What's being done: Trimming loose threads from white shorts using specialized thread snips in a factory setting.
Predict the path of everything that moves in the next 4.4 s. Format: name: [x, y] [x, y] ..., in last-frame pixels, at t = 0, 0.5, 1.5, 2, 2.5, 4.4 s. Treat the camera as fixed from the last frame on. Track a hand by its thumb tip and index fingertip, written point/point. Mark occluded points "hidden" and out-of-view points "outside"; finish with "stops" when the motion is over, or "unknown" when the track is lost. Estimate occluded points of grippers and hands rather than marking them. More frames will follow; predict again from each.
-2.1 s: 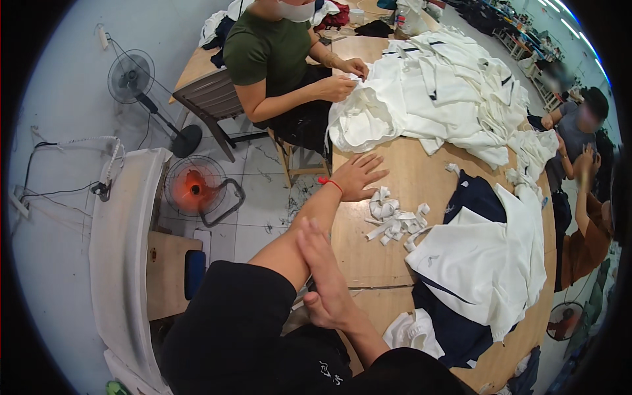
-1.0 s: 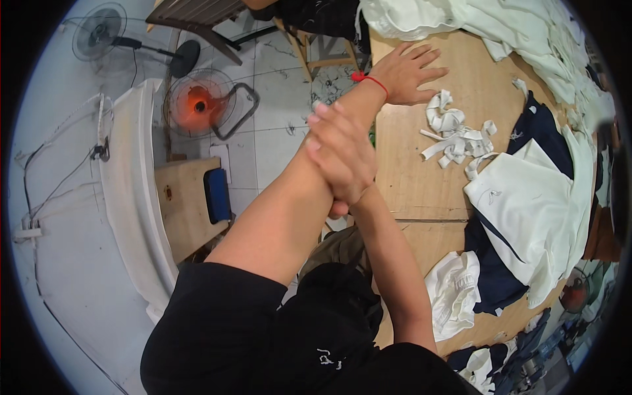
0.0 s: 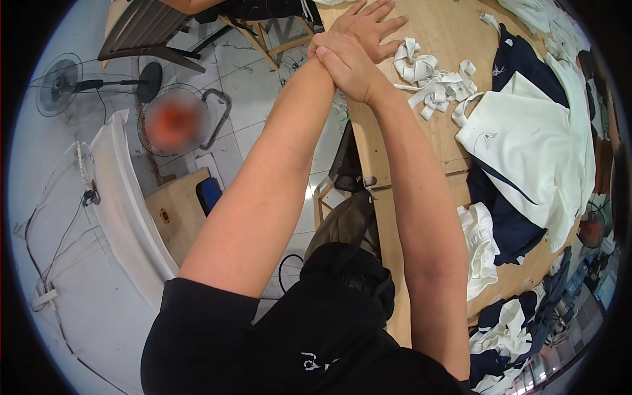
left hand: [400, 44]/[406, 16] [398, 42]/[413, 10] [362, 19]/outside [442, 296]/[516, 274] [547, 298]/[529, 302] [566, 254]/[563, 276]
right hand: [323, 51]/[320, 54] [308, 52]/[313, 52] [335, 101]/[348, 61] [413, 300]/[449, 299] [518, 296]/[517, 300] [562, 260]/[564, 242]

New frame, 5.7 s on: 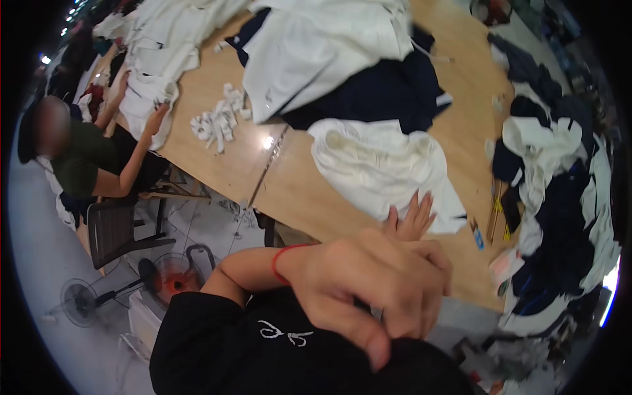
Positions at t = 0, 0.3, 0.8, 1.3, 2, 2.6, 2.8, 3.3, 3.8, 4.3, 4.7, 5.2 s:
white shorts with navy trim: [383, 173] [383, 173] [384, 175] [375, 185] [369, 191] [378, 190] [380, 191] [376, 190] [377, 186] stops
left hand: [375, 363]/[387, 337] [343, 157]/[338, 141] [337, 163]/[338, 146] [311, 174]/[312, 163] [283, 142]/[296, 142] [267, 136]/[307, 137] [262, 136]/[302, 135] [260, 135]/[297, 135] [339, 187]/[349, 195] [379, 195]/[390, 200] [380, 227]/[384, 226] [378, 230]/[385, 224]
right hand: [397, 212]/[420, 196] [419, 205]/[432, 196] [424, 181]/[429, 179] [416, 185]/[422, 178] [478, 227]/[473, 209] [489, 233]/[485, 221] [493, 244]/[490, 230] [495, 252]/[492, 233] [422, 216]/[425, 204] [437, 225]/[446, 214] [396, 230]/[409, 232] [394, 228]/[407, 225]

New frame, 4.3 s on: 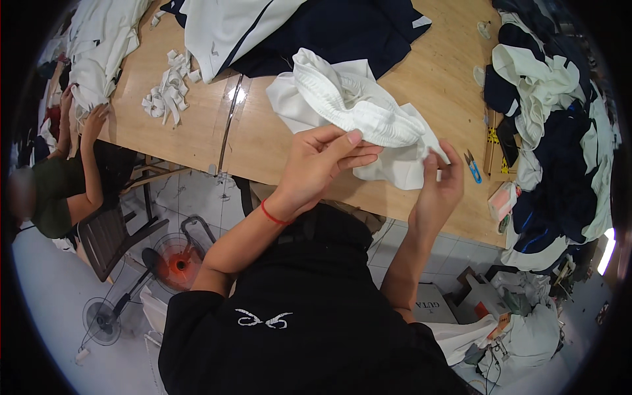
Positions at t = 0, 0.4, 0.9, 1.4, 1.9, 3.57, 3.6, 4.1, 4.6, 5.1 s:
blue thread snips: [473, 167] [473, 167] [473, 167] [473, 167] [473, 167] [473, 168] [472, 167] [469, 176] [385, 177] [436, 167]
left hand: [352, 131]/[366, 135] [358, 171]/[363, 168] [357, 174]/[364, 166] [359, 161]/[365, 173] [351, 167]/[354, 170] [339, 155]/[348, 157] [339, 156]/[348, 159] [339, 154]/[347, 155] [345, 162]/[349, 162] [344, 160]/[351, 162]
right hand: [429, 157]/[438, 143] [379, 173]/[395, 176] [376, 170]/[392, 167] [373, 167]/[381, 167] [367, 170]/[390, 167] [469, 171]/[473, 165] [468, 173]/[472, 166] [473, 171]/[475, 165] [367, 173]/[384, 171] [410, 158]/[430, 150]

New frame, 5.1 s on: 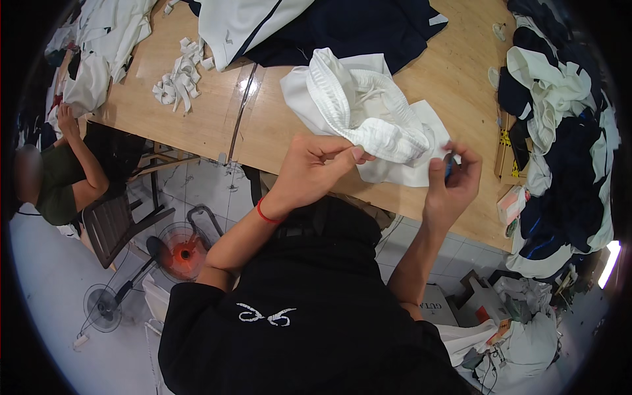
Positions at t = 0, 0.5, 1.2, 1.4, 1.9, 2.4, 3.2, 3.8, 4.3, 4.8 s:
white shorts with navy trim: [367, 117] [380, 123] [376, 136] [373, 136] [401, 128] [415, 131] [388, 137] [387, 117] [394, 108] [401, 127]
blue thread snips: [450, 166] [434, 184] [467, 196] [471, 198] [503, 194] [538, 214] [419, 139] [428, 159] [404, 176] [473, 179]
left hand: [360, 154]/[367, 156] [362, 122]/[358, 104] [348, 125]/[350, 142] [343, 125]/[345, 141] [277, 99]/[269, 73] [307, 84]/[308, 90] [343, 116]/[340, 104] [320, 116]/[314, 101] [324, 112]/[338, 116] [357, 163]/[358, 135]
right hand: [425, 155]/[445, 148] [417, 161]/[411, 156] [447, 165]/[451, 153] [452, 165]/[456, 154] [497, 170]/[504, 166] [528, 185]/[525, 183] [418, 133]/[422, 127] [425, 155]/[432, 145] [372, 165]/[383, 157] [447, 168]/[444, 153]

